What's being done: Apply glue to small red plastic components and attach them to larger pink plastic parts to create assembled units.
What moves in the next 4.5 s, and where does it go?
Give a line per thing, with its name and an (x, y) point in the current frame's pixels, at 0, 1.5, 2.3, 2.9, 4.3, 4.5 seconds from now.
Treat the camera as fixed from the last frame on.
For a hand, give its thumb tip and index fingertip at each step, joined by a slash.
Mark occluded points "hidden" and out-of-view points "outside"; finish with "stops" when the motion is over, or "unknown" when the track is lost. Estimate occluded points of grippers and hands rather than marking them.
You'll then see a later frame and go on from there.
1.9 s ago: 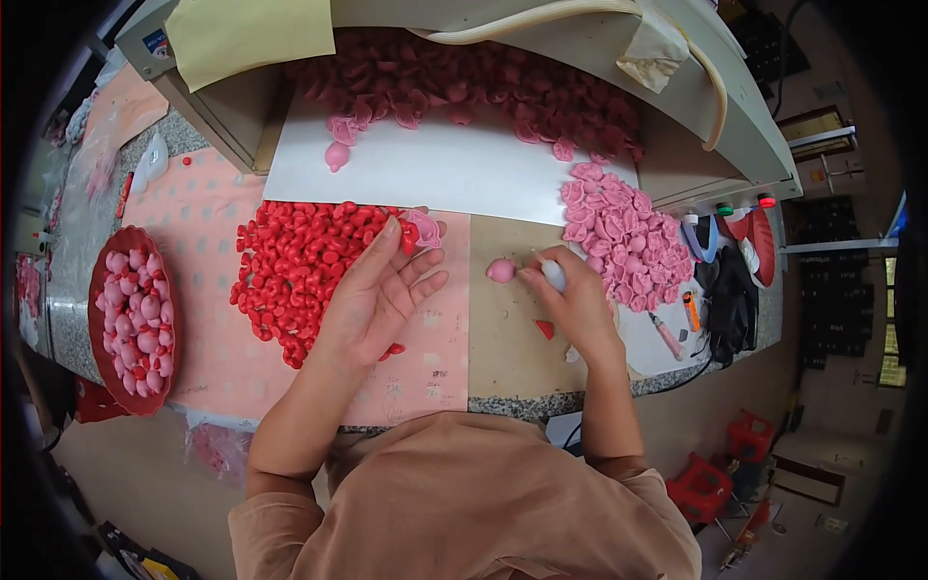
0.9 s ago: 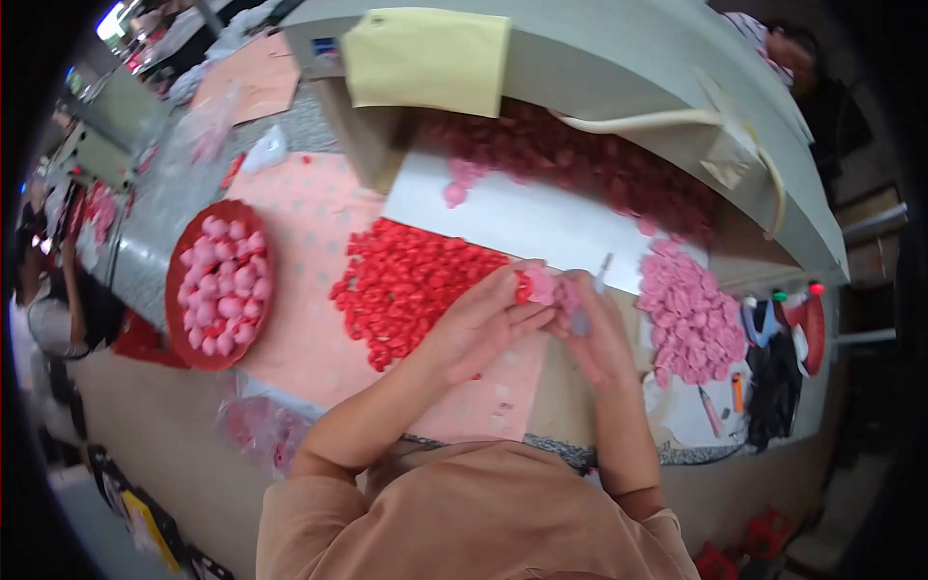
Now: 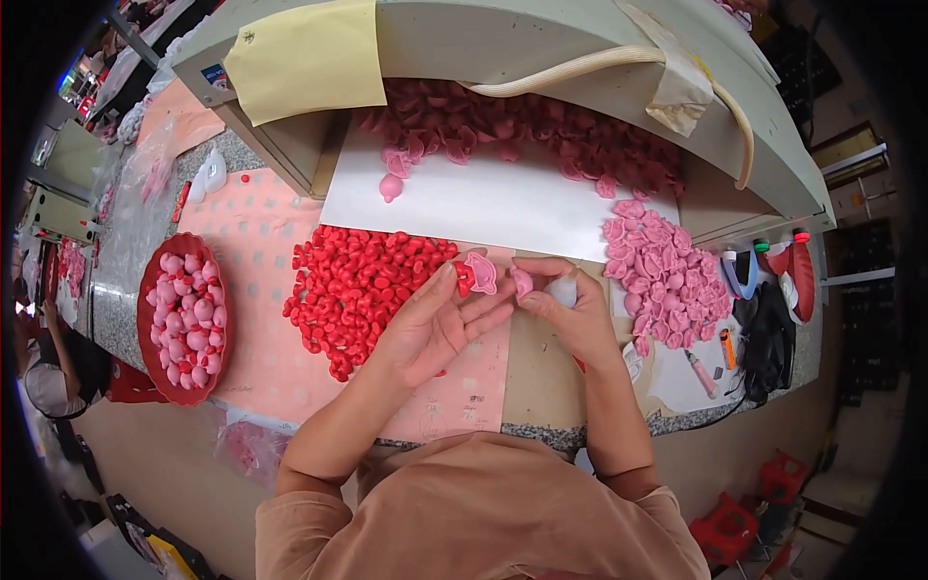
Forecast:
small translucent glue bottle: (563, 291) (556, 307) (536, 311) (541, 315) (554, 308) (558, 307)
pink half shell with red feet: (476, 274) (497, 298) (491, 299) (493, 309) (514, 298) (519, 297)
domed pink half shell: (522, 283) (508, 294) (502, 300) (498, 307) (521, 291) (526, 291)
left hand: (447, 265)/(477, 257) (480, 291)/(495, 275) (495, 314)/(496, 289) (475, 314)/(479, 297) (485, 300)/(500, 288) (488, 297)/(510, 291)
right hand: (522, 303)/(520, 269) (508, 316)/(512, 276) (500, 316)/(502, 287) (496, 331)/(502, 294) (531, 312)/(522, 272) (538, 311)/(528, 272)

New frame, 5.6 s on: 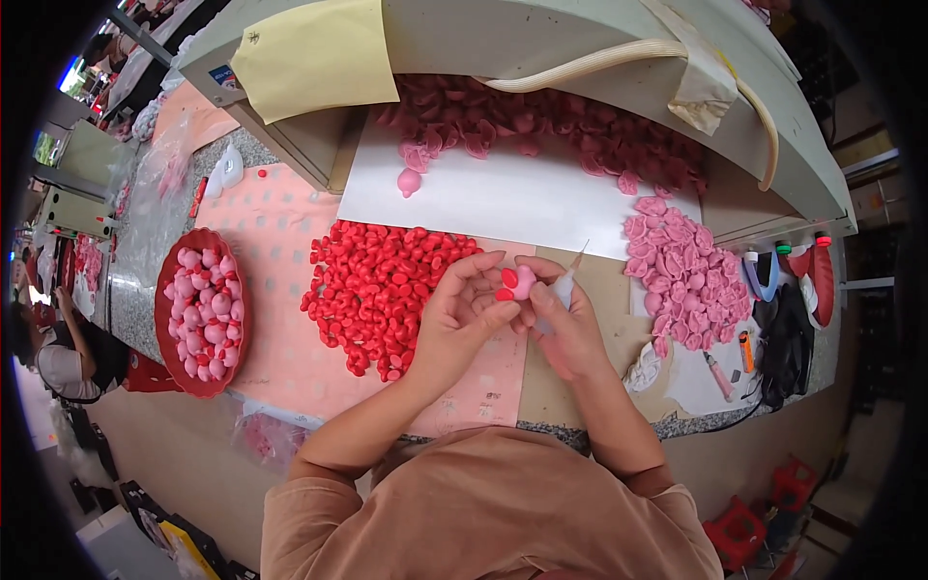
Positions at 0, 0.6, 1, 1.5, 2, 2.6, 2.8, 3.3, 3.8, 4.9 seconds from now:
small translucent glue bottle: (557, 297) (556, 306) (542, 306) (569, 299) (569, 305) (572, 303) (570, 306) (570, 305) (572, 310) (547, 301)
pink half shell with red feet: (513, 284) (515, 289) (499, 294) (530, 282) (531, 290) (534, 289) (534, 291) (533, 291) (534, 296) (511, 289)
domed pink half shell: (525, 281) (527, 289) (512, 291) (539, 285) (539, 294) (542, 293) (542, 294) (541, 295) (542, 300) (515, 293)
left hand: (503, 300)/(497, 260) (512, 310)/(494, 252) (500, 316)/(489, 266) (520, 309)/(513, 257) (519, 313)/(515, 268) (521, 312)/(517, 269) (520, 314)/(518, 269) (521, 315)/(519, 272) (523, 319)/(520, 278) (507, 309)/(504, 273)
right hand: (528, 292)/(517, 268) (526, 304)/(524, 269) (516, 305)/(511, 272) (544, 301)/(535, 266) (544, 307)/(536, 272) (547, 307)/(540, 274) (545, 307)/(538, 273) (547, 309)/(540, 274) (548, 311)/(541, 279) (529, 296)/(520, 270)

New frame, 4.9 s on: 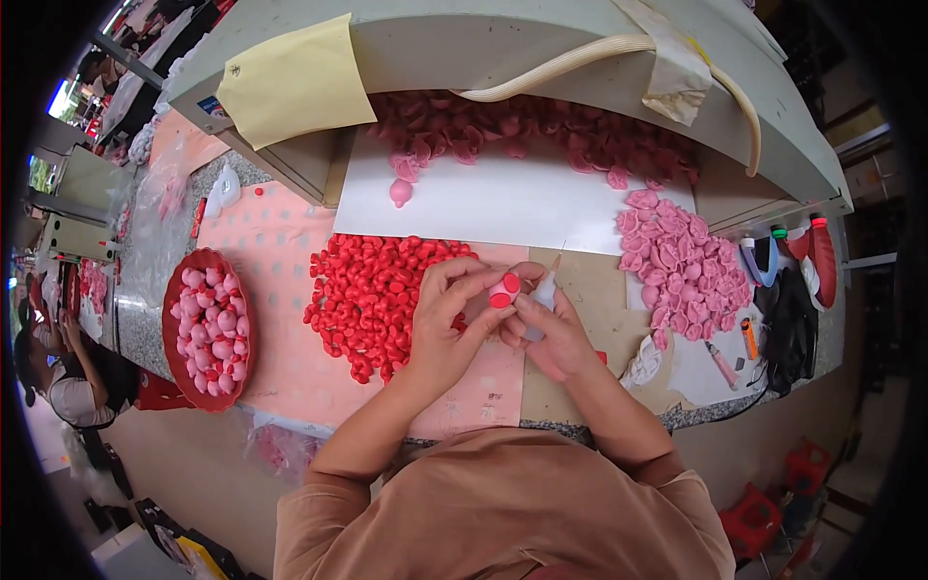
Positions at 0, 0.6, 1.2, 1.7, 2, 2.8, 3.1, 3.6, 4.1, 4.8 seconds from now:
small translucent glue bottle: (541, 300) (556, 297) (561, 299) (560, 298) (586, 289) (602, 304) (597, 300) (606, 300) (569, 288) (554, 296)
pink half shell with red feet: (505, 290) (437, 276) hidden hidden hidden hidden hidden hidden hidden hidden
domed pink half shell: (509, 294) (445, 273) hidden hidden hidden hidden hidden hidden hidden hidden
left hand: (502, 310)/(497, 275) (446, 292)/(426, 250) (243, 312)/(214, 291) outside/(640, 568) (585, 357)/(630, 334) outside/(598, 493) outside/(630, 567) (498, 415)/(543, 377) (463, 165)/(453, 131) (469, 266)/(473, 235)
right hand: (522, 296)/(513, 271) (540, 284)/(529, 265) (554, 280)/(545, 270) (593, 261)/(553, 268) (613, 258)/(575, 260) (586, 284)/(577, 288) (582, 282)/(573, 284) (594, 275)/(580, 280) (545, 279)/(538, 279) (520, 301)/(526, 276)

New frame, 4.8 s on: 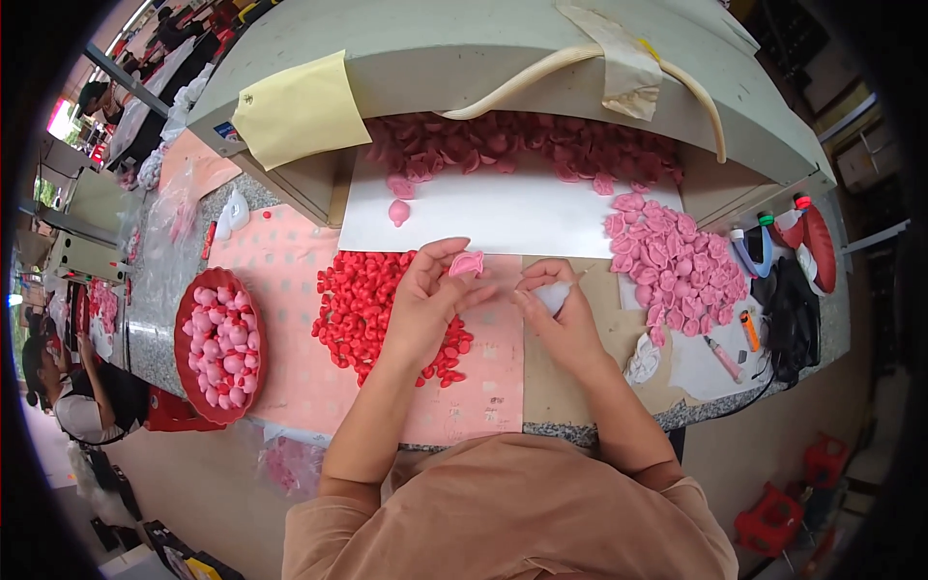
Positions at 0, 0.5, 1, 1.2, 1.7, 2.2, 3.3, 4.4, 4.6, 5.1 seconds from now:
small translucent glue bottle: (550, 297) (553, 295) (523, 330) (486, 355) (511, 341) (556, 304) (547, 306) (566, 296) (558, 299) (544, 303)
hollow pink half shell: (465, 264) (510, 294) (420, 232) (433, 240) (438, 250) (492, 279) (506, 294) (529, 279) (525, 289) (513, 286)
small red plastic feet piece: hidden hidden hidden hidden (471, 330) (517, 287) (517, 297) (529, 291) (532, 289) (517, 284)
left hand: (466, 271)/(469, 243) (500, 294)/(514, 273) (402, 243)/(416, 205) (415, 244)/(425, 213) (430, 248)/(442, 225) (483, 282)/(486, 255) (498, 293)/(510, 275) (515, 286)/(536, 280) (506, 292)/(530, 280) (508, 291)/(525, 269)
right hand: (517, 304)/(521, 280) (520, 298)/(521, 286) (502, 324)/(501, 310) (477, 358)/(466, 336) (484, 345)/(477, 328) (518, 296)/(515, 273) (518, 299)/(504, 292) (534, 282)/(527, 276) (522, 294)/(515, 286) (521, 290)/(508, 291)

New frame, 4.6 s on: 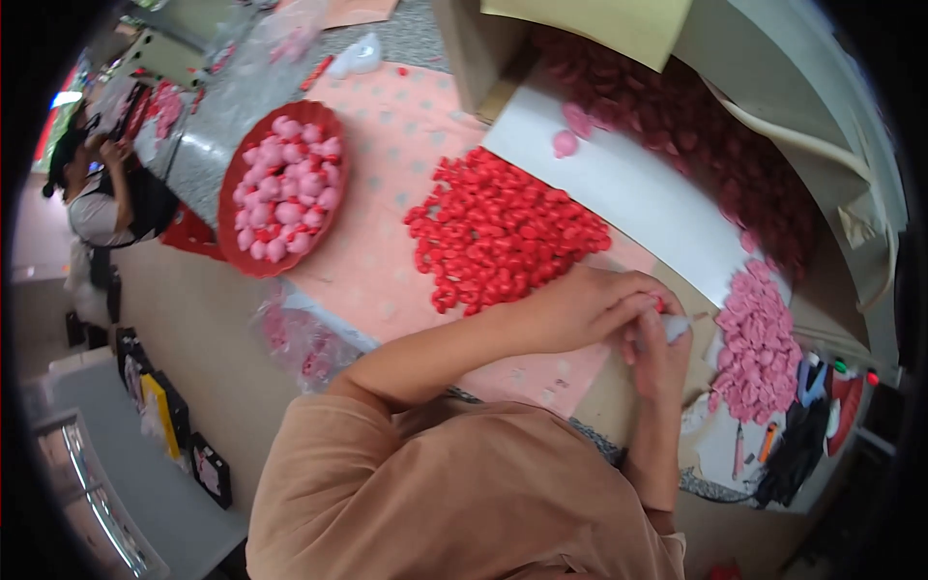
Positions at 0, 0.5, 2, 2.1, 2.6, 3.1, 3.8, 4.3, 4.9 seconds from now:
small translucent glue bottle: (671, 328) (658, 324) (699, 319) (702, 312) (704, 320) (731, 335) (718, 357) (700, 351) (696, 348)
hollow pink half shell: (655, 303) (644, 292) (652, 267) (653, 271) (654, 253) (658, 289) (639, 303) stops
small red plastic feet piece: (661, 307) (649, 292) (640, 271) (643, 277) (642, 256) (647, 283) (631, 291) stops
left hand: (647, 299)/(670, 301) (644, 297)/(665, 284) (624, 246)/(655, 245) (631, 252)/(659, 245) (634, 241)/(659, 237) (641, 268)/(665, 274) (627, 280)/(644, 290) unknown
right hand: (646, 304)/(639, 290) (648, 300)/(630, 290) (674, 321)/(688, 299) (679, 317)/(692, 295) (732, 324)/(696, 306) (759, 342)/(726, 320) (715, 365)/(724, 347) (683, 350)/(708, 337) (680, 345)/(704, 335)

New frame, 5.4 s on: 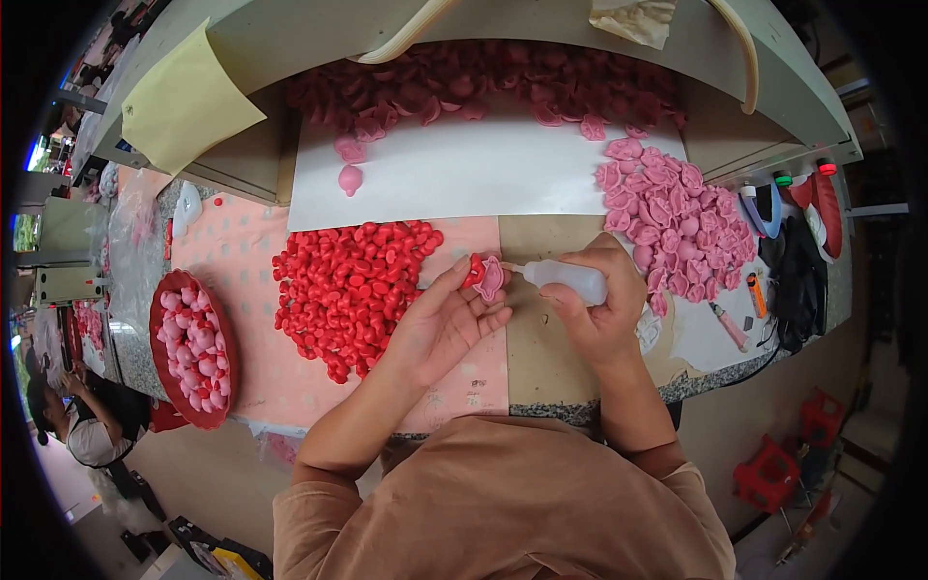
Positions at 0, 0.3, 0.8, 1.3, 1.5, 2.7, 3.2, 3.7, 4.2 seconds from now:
hollow pink half shell: (490, 277) (492, 277) (492, 275) (493, 274) (492, 272) (489, 257) (484, 253) hidden hidden
left hand: (459, 260)/(494, 260) (460, 260)/(494, 261) (459, 258)/(496, 261) (459, 258)/(496, 261) (458, 258)/(493, 260) (461, 265)/(478, 238) (458, 268)/(469, 235) unknown

